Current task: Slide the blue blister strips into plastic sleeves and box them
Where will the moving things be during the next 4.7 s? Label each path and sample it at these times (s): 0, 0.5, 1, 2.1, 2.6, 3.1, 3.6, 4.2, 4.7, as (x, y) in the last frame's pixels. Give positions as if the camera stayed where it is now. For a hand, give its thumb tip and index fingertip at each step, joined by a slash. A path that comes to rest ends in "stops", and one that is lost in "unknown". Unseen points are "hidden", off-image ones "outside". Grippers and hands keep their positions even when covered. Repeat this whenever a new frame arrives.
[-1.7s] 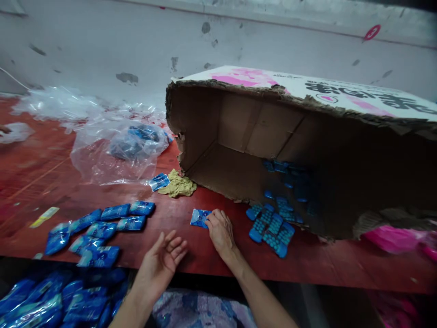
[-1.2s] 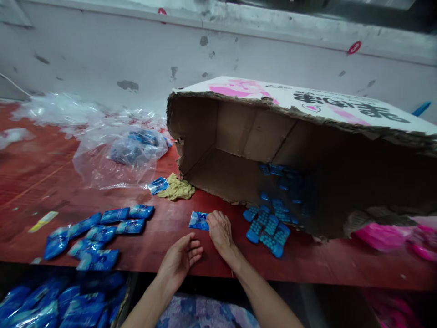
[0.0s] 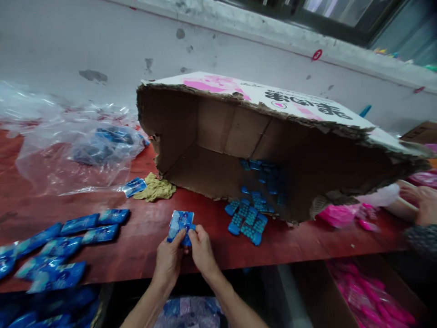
blue blister strip: (232, 207) (232, 207) (223, 210) (199, 235) (200, 236) (199, 238) stops
right hand: (191, 231)/(191, 239) (194, 231)/(191, 239) (224, 213)/(222, 211) (198, 240)/(198, 224) (199, 242)/(198, 227) (200, 245)/(196, 230) (199, 246)/(193, 233) (197, 246)/(195, 231) (196, 249)/(191, 232)

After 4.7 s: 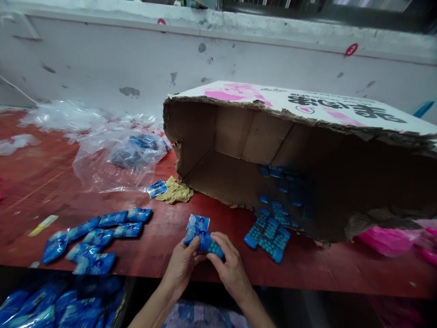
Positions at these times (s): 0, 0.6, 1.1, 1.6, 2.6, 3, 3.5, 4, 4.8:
blue printed plastic sleeve: (199, 241) (201, 250) (203, 251) (163, 236) (153, 231) stops
blue printed plastic sleeve: hidden hidden (198, 224) (198, 224) (197, 225) (197, 228) (190, 231) (194, 233) (204, 240)
left hand: (201, 238)/(201, 237) (202, 245)/(209, 237) (206, 249)/(213, 245) (159, 234)/(172, 231) (191, 239)/(192, 238) (196, 233)/(193, 236) (192, 227)/(190, 232) (199, 229)/(197, 229) (211, 236)/(206, 239)
right hand: (212, 256)/(207, 238) (210, 266)/(212, 231) (211, 266)/(212, 233) (204, 245)/(202, 232) (210, 221)/(207, 224) (212, 230)/(210, 236) (209, 219)/(203, 220) (202, 229)/(200, 235) (211, 234)/(210, 243)

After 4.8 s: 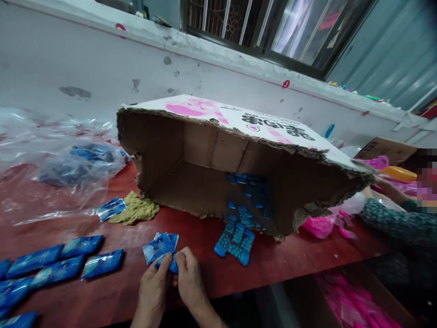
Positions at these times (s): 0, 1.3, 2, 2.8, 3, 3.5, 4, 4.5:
blue printed plastic sleeve: (169, 261) (159, 264) (166, 267) (166, 276) (166, 278) (168, 276) (168, 269) (166, 275)
blue blister strip: (223, 243) (181, 273) (185, 269) hidden hidden hidden hidden hidden
left hand: (177, 255)/(173, 260) (161, 259)/(159, 271) (157, 262)/(158, 264) (164, 266)/(169, 261) (166, 274)/(173, 262) (167, 272)/(173, 268) (168, 266)/(173, 263) (158, 264)/(160, 262)
right hand: (178, 253)/(176, 264) (180, 271)/(179, 261) (180, 271)/(175, 263) (174, 284)/(177, 253) (174, 296)/(175, 253) (179, 281)/(173, 256) (174, 277)/(173, 258) (166, 289)/(171, 260)

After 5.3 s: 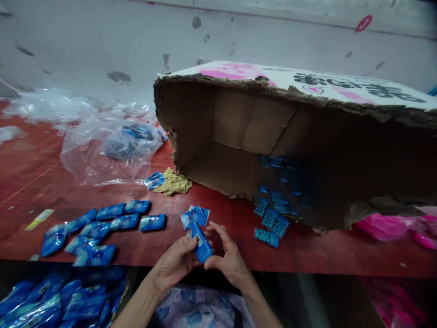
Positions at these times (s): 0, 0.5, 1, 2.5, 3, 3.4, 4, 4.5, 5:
blue printed plastic sleeve: (201, 242) (202, 241) (141, 217) (110, 235) stops
blue printed plastic sleeve: (195, 217) (195, 217) (195, 217) (187, 220) (188, 226) (193, 229) (190, 228) (194, 222) (201, 219)
left hand: (198, 238)/(205, 234) (203, 235)/(207, 237) (153, 218)/(142, 212) (187, 225)/(185, 225) (197, 224)/(197, 228) (202, 227)/(200, 230) (198, 226)/(194, 231) (201, 220)/(197, 224) (209, 221)/(206, 222)
right hand: (202, 264)/(210, 224) (206, 256)/(209, 224) (201, 228)/(199, 219) (199, 213)/(197, 213) (203, 224)/(202, 220) (207, 217)/(205, 228) (212, 220)/(211, 212) (220, 217)/(216, 208) (216, 216)/(208, 218)

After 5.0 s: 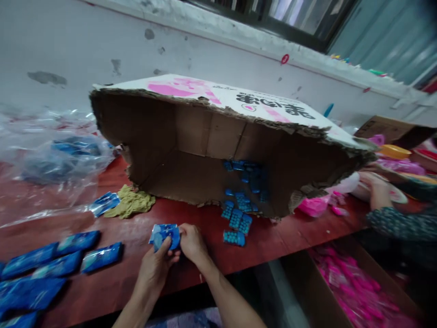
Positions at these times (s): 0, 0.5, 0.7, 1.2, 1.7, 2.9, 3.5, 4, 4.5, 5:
blue printed plastic sleeve: (164, 239) (163, 242) (163, 244) (167, 254) stops
blue blister strip: (234, 238) (230, 235) (213, 235) (215, 238) (215, 238) (200, 240) (183, 250) (185, 250) (184, 249) (195, 239)
blue blister strip: (236, 219) (236, 219) (230, 222) (224, 223) stops
left hand: (176, 238)/(173, 239) (170, 239)/(162, 243) (172, 240)/(166, 248) (172, 248)/(172, 251) (172, 246)/(173, 252) (165, 247)/(165, 259) (166, 245)/(167, 257) stops
right hand: (184, 230)/(176, 234) (224, 235)/(224, 225) (210, 239)/(209, 229) (174, 243)/(175, 252) (175, 244)/(175, 253) (199, 245)/(197, 232) (186, 255)/(182, 239) (187, 256)/(178, 245) (186, 258)/(177, 250) (192, 242)/(193, 229)

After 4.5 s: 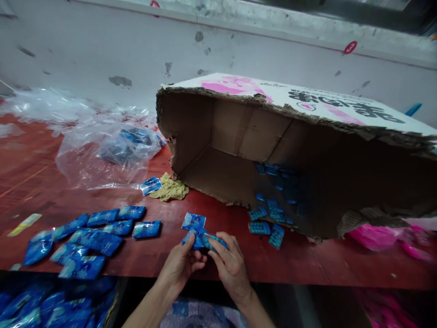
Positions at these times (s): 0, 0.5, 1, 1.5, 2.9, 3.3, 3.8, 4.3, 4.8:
blue printed plastic sleeve: (198, 240) (197, 239) (200, 245) (200, 241) (197, 242) (196, 239) (196, 239) (196, 239) (188, 235)
blue blister strip: (215, 242) (224, 235) (233, 237) (234, 224) (234, 221) (221, 231) (214, 245) (214, 245) (201, 247)
left hand: (197, 233)/(201, 244) (198, 233)/(198, 245) (200, 238)/(200, 241) (194, 236)/(195, 244) (197, 241)/(198, 249) (193, 238)/(195, 244) (193, 237)/(196, 243) (193, 233)/(194, 236) (193, 235)/(195, 238)
right hand: (215, 252)/(208, 241) (221, 238)/(222, 225) (208, 240)/(209, 228) (229, 240)/(225, 225) (223, 236)/(218, 221) (222, 238)/(219, 225) (216, 253)/(209, 240) (215, 253)/(208, 242) (204, 261)/(195, 247)

